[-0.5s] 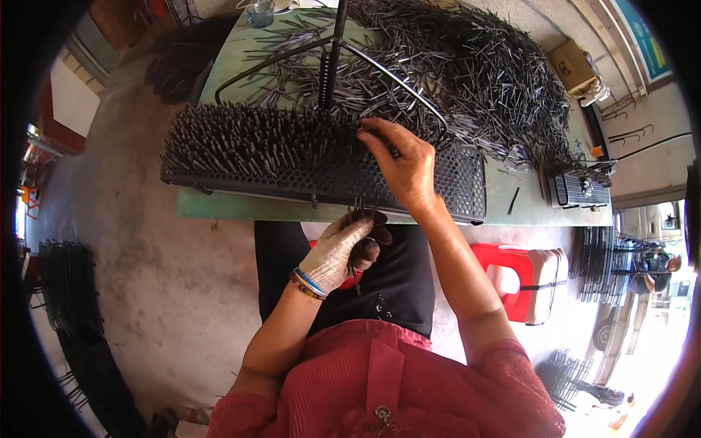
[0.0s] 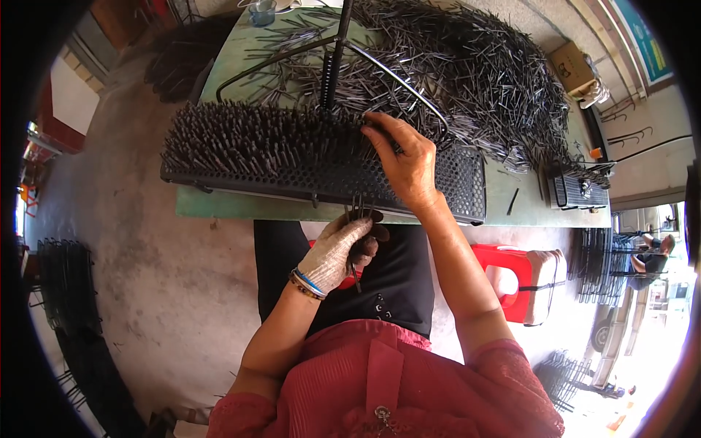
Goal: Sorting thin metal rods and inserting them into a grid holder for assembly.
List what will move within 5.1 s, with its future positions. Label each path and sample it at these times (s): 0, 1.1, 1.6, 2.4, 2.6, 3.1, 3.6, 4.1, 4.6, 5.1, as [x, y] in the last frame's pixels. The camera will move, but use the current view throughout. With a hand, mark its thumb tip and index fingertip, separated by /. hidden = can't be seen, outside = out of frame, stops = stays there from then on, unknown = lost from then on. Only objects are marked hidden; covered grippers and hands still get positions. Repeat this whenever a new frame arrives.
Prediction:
bunch of thin dark metal rods: [358, 218] [360, 216] [373, 216] [365, 216] [367, 213] [364, 214] [386, 212] [380, 210] stops
left hand: [365, 220]/[376, 222] [367, 217]/[379, 221] [381, 217]/[394, 220] [371, 219]/[380, 221] [373, 219]/[384, 222] [363, 197]/[379, 191] [387, 217]/[400, 218] [384, 217]/[393, 219] stops
right hand: [369, 133]/[371, 115] [371, 176]/[377, 169] [410, 135]/[412, 132] [384, 149]/[387, 136] [381, 154]/[381, 141] [387, 265]/[378, 258] [435, 150]/[446, 129] [416, 144]/[423, 118] [408, 152]/[409, 128] [410, 156]/[410, 137]

